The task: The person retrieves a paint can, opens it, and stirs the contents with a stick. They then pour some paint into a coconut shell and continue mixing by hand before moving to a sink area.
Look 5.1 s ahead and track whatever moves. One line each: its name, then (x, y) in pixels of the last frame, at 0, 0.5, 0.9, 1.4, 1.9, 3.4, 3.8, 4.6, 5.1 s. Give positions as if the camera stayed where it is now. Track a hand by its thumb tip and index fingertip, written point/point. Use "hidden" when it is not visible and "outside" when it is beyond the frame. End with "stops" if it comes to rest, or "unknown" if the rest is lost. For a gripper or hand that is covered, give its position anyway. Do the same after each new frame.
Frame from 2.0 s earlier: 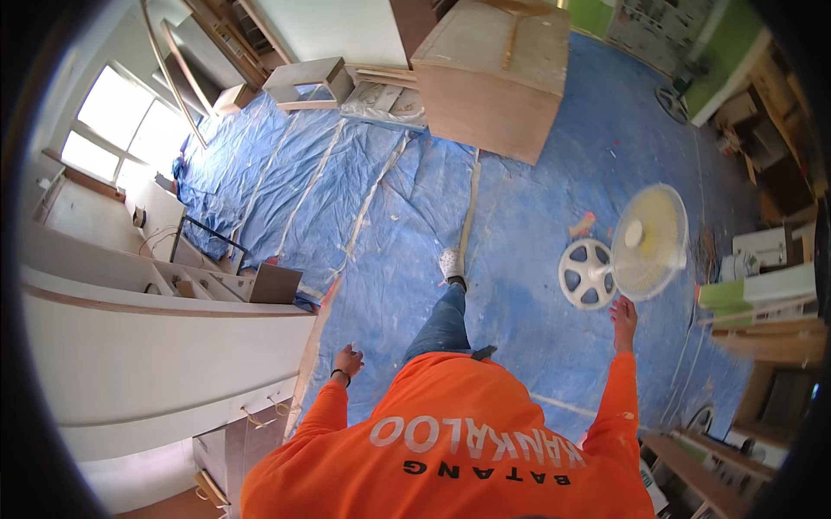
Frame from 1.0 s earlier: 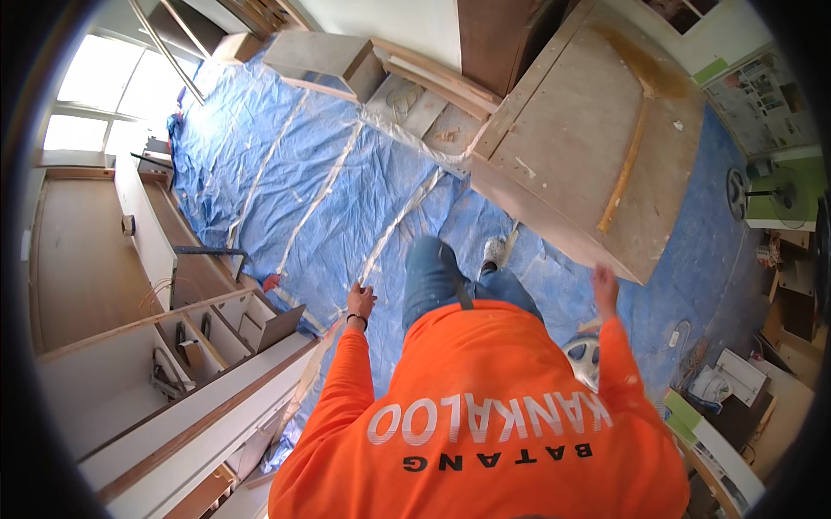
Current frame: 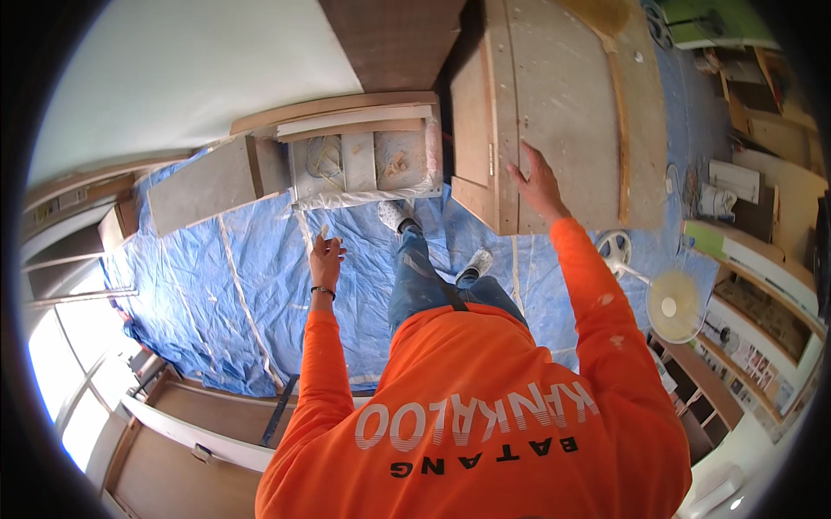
left hand: (335, 239)/(330, 230) (357, 246)/(354, 249) (495, 243)/(490, 238) (664, 336)/(669, 332) (681, 377)/(685, 376) (706, 356)/(706, 355) (686, 374)/(685, 376) (669, 380)/(668, 384) (658, 377)/(660, 379)
right hand: (511, 164)/(523, 142) (539, 320)/(539, 314) (568, 359)/(567, 355) (565, 383)/(561, 381) (568, 389)/(565, 387) (664, 381)/(660, 381) (667, 368)/(665, 369) stops

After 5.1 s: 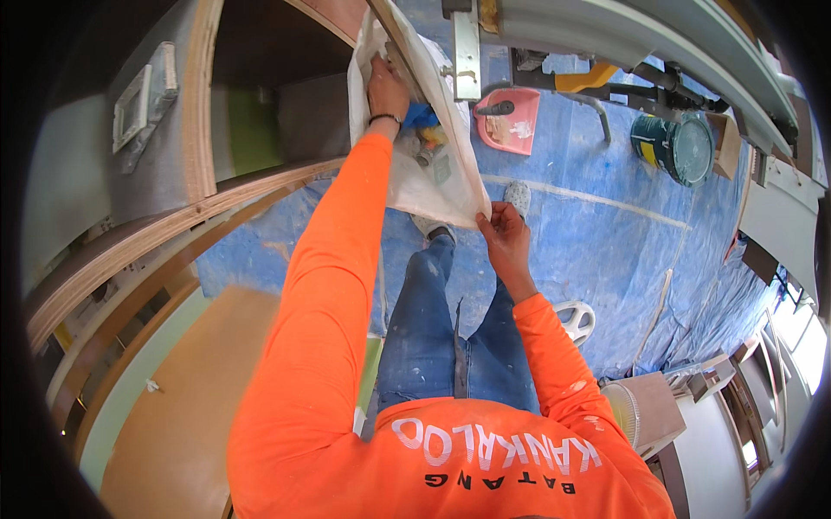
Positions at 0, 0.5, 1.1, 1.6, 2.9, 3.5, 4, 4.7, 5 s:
white woven sack with green logo: (425, 134) (423, 137) (410, 115) (426, 124) (424, 127) (409, 135) (398, 127) (430, 180) (420, 192)
long thin wooden strip: (397, 39) (389, 38) (207, 159) (377, 91) stops
flat wooden stirring stick: hidden hidden hidden hidden (397, 147) (382, 171) (354, 184) (401, 214) (375, 226)
left hand: (396, 72)/(367, 55) (406, 62)/(392, 44) (358, 142)/(329, 125) (415, 86)/(400, 86) (386, 145)/(375, 147) (357, 170)/(349, 172) (335, 182)/(341, 188) (388, 210)/(379, 207) (388, 226)/(378, 218)
right hand: (479, 215)/(484, 210) (480, 218)/(485, 211) (460, 201)/(465, 194) (473, 214)/(481, 209) (486, 224)/(492, 222) (461, 189)/(464, 181) (443, 169)/(433, 170) (476, 235)/(483, 224) (453, 157)/(481, 144)

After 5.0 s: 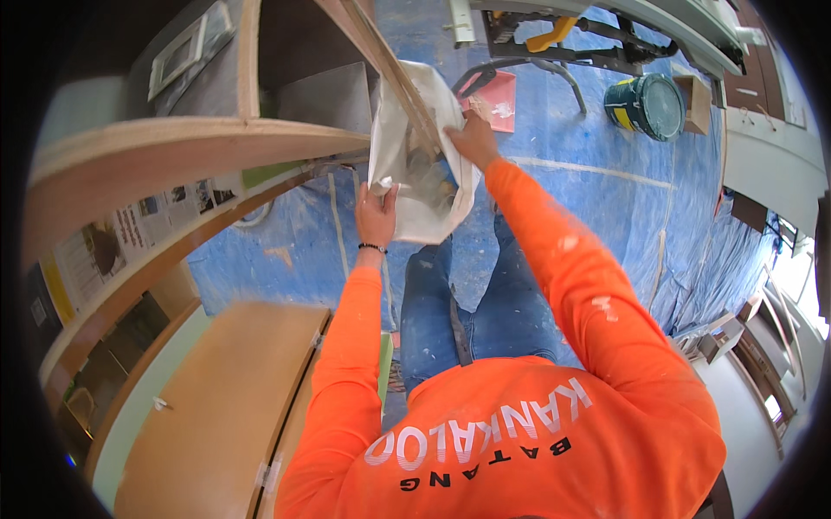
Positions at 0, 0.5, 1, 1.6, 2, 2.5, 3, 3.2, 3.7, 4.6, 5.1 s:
white woven sack with green logo: (421, 158) (406, 168) (390, 165) (426, 140) (426, 140) (426, 140) (426, 140) (426, 140) (426, 140) hidden hidden
flat wooden stirring stick: (383, 187) (351, 199) (345, 196) (586, 307) (769, 287) (796, 288) (781, 267) (804, 210) hidden hidden hidden
left hand: (396, 184)/(385, 180) (367, 195)/(358, 191) (335, 208)/(330, 203) (529, 370)/(522, 340) (737, 294)/(761, 248) (793, 203)/(800, 196) (803, 170)/(805, 156) unknown
right hand: (448, 121)/(471, 109) (463, 148)/(471, 142) (414, 157)/(434, 133) (647, 254)/(606, 217) (782, 294)/(784, 272) (799, 298)/(800, 290) (783, 265)/(783, 263) (801, 206)/(804, 202) unknown

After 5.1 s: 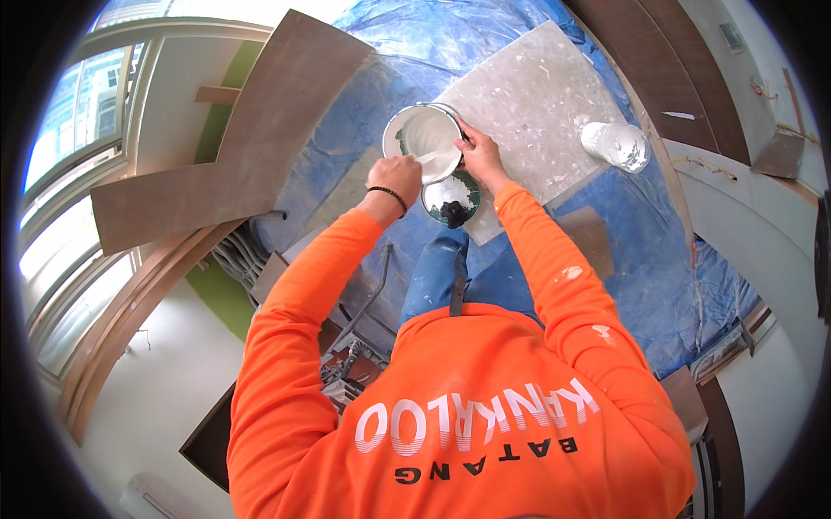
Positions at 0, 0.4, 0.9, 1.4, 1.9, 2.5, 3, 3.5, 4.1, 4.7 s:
flat wooden stirring stick: (423, 158) (394, 141) (404, 130) (418, 160) (425, 158) (409, 171) (416, 164) (422, 161) (396, 139) (405, 146)
left hand: (408, 166)/(405, 165) (398, 161)/(395, 160) (402, 153)/(398, 152) (404, 166)/(404, 156) (408, 164)/(405, 164) (389, 170)/(390, 162) (390, 163)/(389, 162) (399, 166)/(398, 161) stops

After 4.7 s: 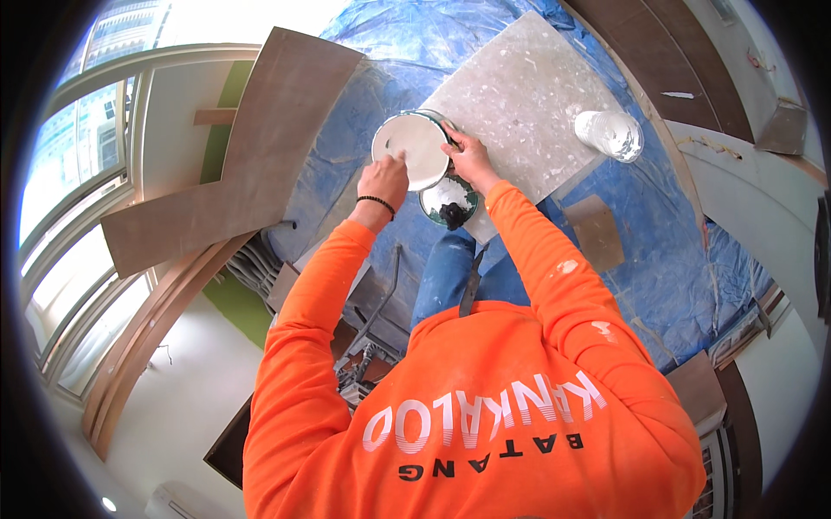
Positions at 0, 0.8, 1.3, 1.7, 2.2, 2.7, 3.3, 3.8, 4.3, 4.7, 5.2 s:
flat wooden stirring stick: (396, 153) (389, 145) (386, 144) (409, 158) (407, 139) (394, 139) (409, 152) (403, 138) (408, 161) (385, 172) (393, 155)
left hand: (394, 170)/(396, 170) (392, 169)/(394, 160) (390, 165)/(390, 158) (398, 172)/(397, 174) (394, 168)/(394, 167) (391, 169)/(392, 165) (398, 171)/(397, 172) (388, 158)/(398, 149) (392, 172)/(391, 172) (362, 213)/(362, 194) (377, 171)/(376, 157)

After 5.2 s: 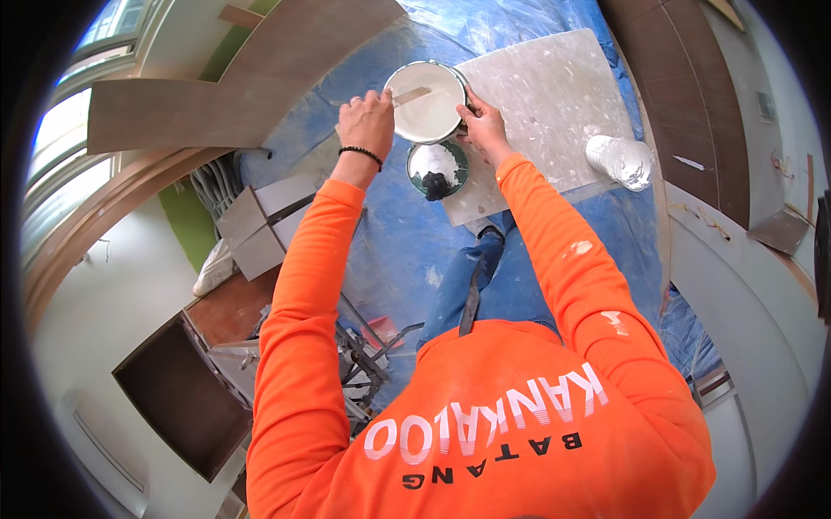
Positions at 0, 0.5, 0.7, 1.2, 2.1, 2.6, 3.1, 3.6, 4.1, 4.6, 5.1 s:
flat wooden stirring stick: (404, 99) (381, 135) (375, 147) (387, 128) (378, 155) (373, 152) (383, 162) (423, 186) (432, 171) (476, 159) (424, 238)
round green paint-smeared lid: (436, 167) (436, 167) (436, 167) (436, 167) (436, 167) (436, 167) (436, 167) (436, 167) (436, 167) (491, 151) (498, 184)
crumpled black rag: (435, 186) (435, 186) (435, 186) (435, 186) (435, 186) (435, 186) (435, 186) (480, 206) (491, 188) (523, 183) (542, 226)
left hand: (382, 108)/(386, 95) (344, 180)/(351, 155) (331, 205)/(337, 177) (351, 177)/(351, 158) (339, 209)/(340, 186) (331, 214)/(335, 187) (359, 224)/(355, 209) (398, 231)/(393, 220) (404, 209)/(400, 197) (445, 190)/(440, 173) (529, 221)/(512, 159)
right hand: (455, 107)/(463, 88) (462, 99)/(471, 81) (462, 99)/(472, 82) (463, 99)/(473, 81) (464, 98)/(473, 80) (466, 96)/(474, 79) (455, 158)/(471, 153) (492, 200)/(492, 190) (498, 177)/(500, 174) (543, 181)/(535, 169) (550, 225)/(580, 180)

